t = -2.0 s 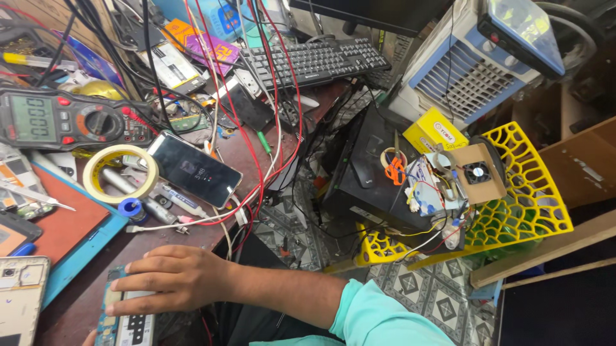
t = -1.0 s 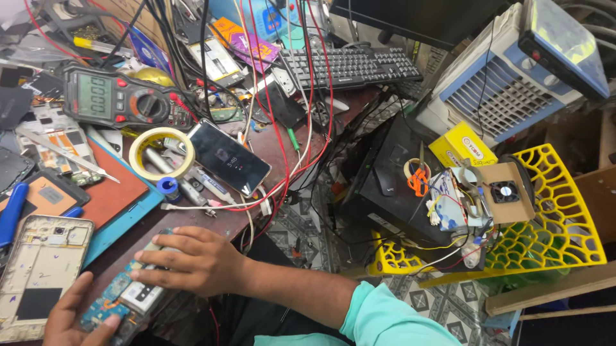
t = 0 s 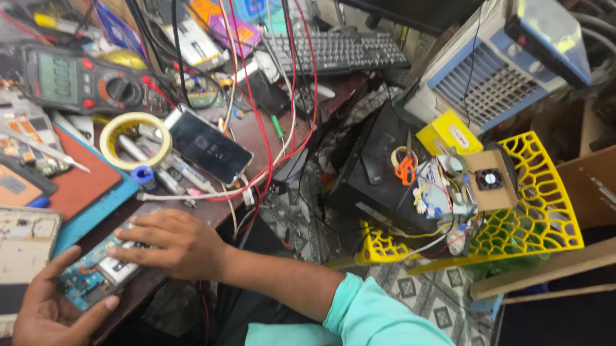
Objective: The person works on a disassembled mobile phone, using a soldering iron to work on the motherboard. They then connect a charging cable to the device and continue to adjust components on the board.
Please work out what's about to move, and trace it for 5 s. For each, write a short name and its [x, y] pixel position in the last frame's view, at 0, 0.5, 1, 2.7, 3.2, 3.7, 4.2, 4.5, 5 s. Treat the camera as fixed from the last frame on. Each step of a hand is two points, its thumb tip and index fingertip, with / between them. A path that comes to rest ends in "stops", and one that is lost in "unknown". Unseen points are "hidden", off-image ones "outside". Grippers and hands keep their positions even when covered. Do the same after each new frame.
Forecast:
phone chassis with blue motherboard: [104, 267] [101, 264] [90, 267] [100, 250] [93, 262] [85, 263] [90, 254] [109, 253] [98, 249]
copper-backed phone display panel: [17, 183] [17, 183] [17, 183] [17, 183] [17, 183] [10, 182] [48, 87] [149, 164] outside
left hand: [115, 294]/[78, 247] [117, 292]/[78, 243] [104, 298]/[63, 248] [96, 290]/[57, 240] [97, 298]/[56, 245] [97, 292]/[54, 241] [90, 295]/[42, 242] [88, 280]/[74, 249] [73, 249]/[60, 236]
right hand: [144, 253]/[111, 253] [151, 252]/[123, 242] [93, 267]/[82, 228] unknown

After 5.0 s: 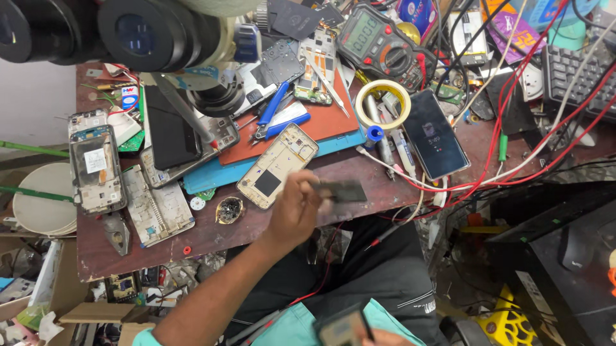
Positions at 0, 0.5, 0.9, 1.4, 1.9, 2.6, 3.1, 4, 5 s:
phone chassis with blue motherboard: [337, 192] [351, 172] [342, 170] [347, 167] [345, 147] [346, 153] [350, 146] [380, 161] [381, 181]
copper-backed phone display panel: [345, 329] [446, 211] [415, 159] [380, 170] [366, 172] [368, 168] [375, 176] [416, 221] [397, 263]
left hand: [324, 183]/[320, 169] [341, 175]/[338, 158] [330, 170]/[333, 159] [337, 165]/[338, 155] [339, 166]/[338, 148] [340, 178]/[340, 152] [335, 172]/[336, 138] [346, 189]/[350, 152] [342, 203]/[348, 170]
right hand: [362, 292]/[337, 309] [490, 209]/[430, 189] [437, 159]/[407, 141] [383, 172]/[379, 150] [366, 179]/[366, 165] [372, 175]/[367, 159] [377, 185]/[379, 168] [409, 220]/[412, 208] [404, 280]/[401, 244]

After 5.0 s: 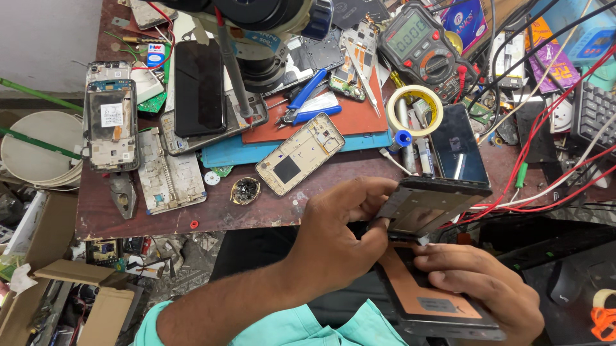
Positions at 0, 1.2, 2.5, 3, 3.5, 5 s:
phone chassis with blue motherboard: [428, 207] [441, 222] [435, 237] [456, 247] [466, 266] [499, 250]
copper-backed phone display panel: [431, 291] [442, 312] [433, 312] [429, 310] [436, 312] [470, 304]
left hand: [383, 221]/[395, 189] [390, 239]/[405, 199] [380, 243]/[396, 213] [390, 250]/[408, 226] [388, 262]/[422, 239] [420, 238]/[450, 218]
right hand: [440, 311]/[438, 273] [470, 328]/[459, 301] [449, 325]/[446, 297] [458, 323]/[463, 305] [476, 336]/[466, 305] [513, 325]/[517, 312]

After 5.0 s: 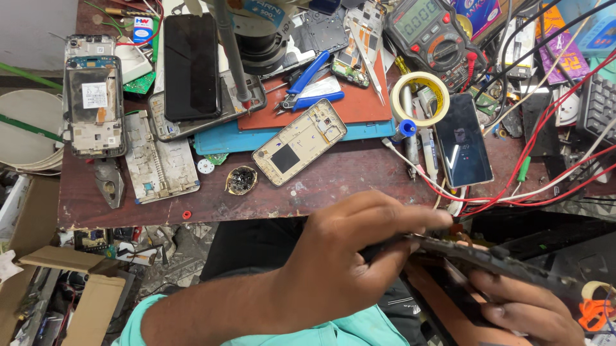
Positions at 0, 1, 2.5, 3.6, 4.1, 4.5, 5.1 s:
phone chassis with blue motherboard: [481, 259] [548, 242] [454, 210] [469, 212] [467, 212] [460, 222] [452, 229]
copper-backed phone display panel: [452, 303] [498, 310] [427, 288] [446, 297] [443, 299] [416, 303] [403, 303]
left hand: [403, 243]/[434, 225] [464, 261]/[463, 238] [384, 226]/[385, 216] [397, 241]/[403, 222] [396, 239]/[401, 220] [384, 243]/[392, 226] [381, 240]/[389, 226]
right hand: [493, 325]/[498, 312] [559, 313]/[508, 300] [467, 299]/[460, 295] [495, 296]/[440, 282] [503, 303]/[438, 276] [466, 323]/[448, 306] [464, 324]/[452, 313]

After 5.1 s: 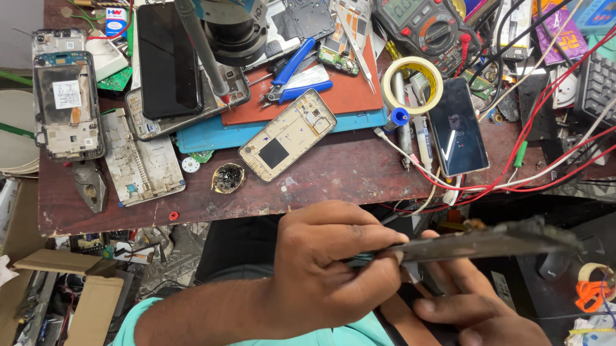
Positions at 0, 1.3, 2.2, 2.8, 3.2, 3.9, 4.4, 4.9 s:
phone chassis with blue motherboard: [476, 246] [500, 267] [497, 276] [489, 260] [500, 206] [517, 212] [521, 220] [506, 233]
copper-backed phone display panel: [414, 317] [436, 312] [434, 321] [437, 317] [454, 301] [520, 296] [524, 245] [523, 239]
left hand: [394, 257]/[402, 241] [401, 265]/[410, 243] [400, 264]/[409, 245] [403, 258]/[412, 238] [413, 241]/[420, 218] [418, 240]/[434, 221] [424, 249]/[447, 231] [457, 285]/[462, 241]
right hand: [482, 341]/[469, 330] [491, 321]/[459, 303] [486, 324]/[445, 302] [496, 324]/[454, 302] [512, 328]/[496, 315] [509, 242]/[503, 239] [486, 255]/[575, 233] [498, 245]/[581, 199]

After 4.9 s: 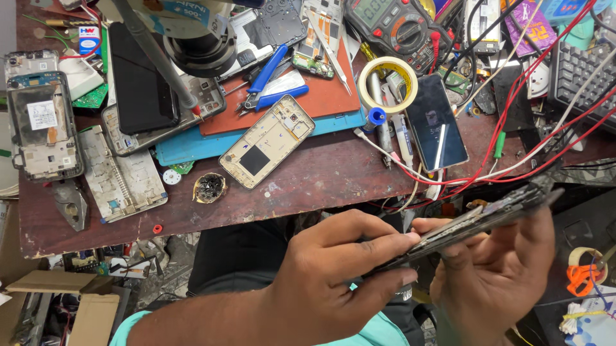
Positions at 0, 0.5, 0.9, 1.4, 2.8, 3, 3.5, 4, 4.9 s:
phone chassis with blue motherboard: [457, 229] [438, 210] [421, 175] [398, 196] [373, 133] [389, 127] [351, 256] [352, 250] [344, 282]
silver tweezers: [332, 57] [332, 57] [332, 57] [332, 57] [332, 57] [332, 57] [332, 57] [332, 57] [508, 92]
left hand: [410, 283]/[410, 241] [387, 254]/[394, 235] [408, 239]/[408, 207] [400, 213]/[390, 175] [379, 146]/[349, 116] [420, 141]/[382, 95] [305, 243]/[303, 238] [306, 275]/[311, 253] [281, 332]/[262, 334]
right hand: [454, 240]/[529, 191] [423, 230]/[463, 186] [426, 205]/[426, 178] [420, 221]/[414, 174] [399, 200]/[419, 123] [381, 199]/[412, 116] [386, 289]/[357, 223] [395, 289]/[348, 195] [514, 124]/[530, 71]

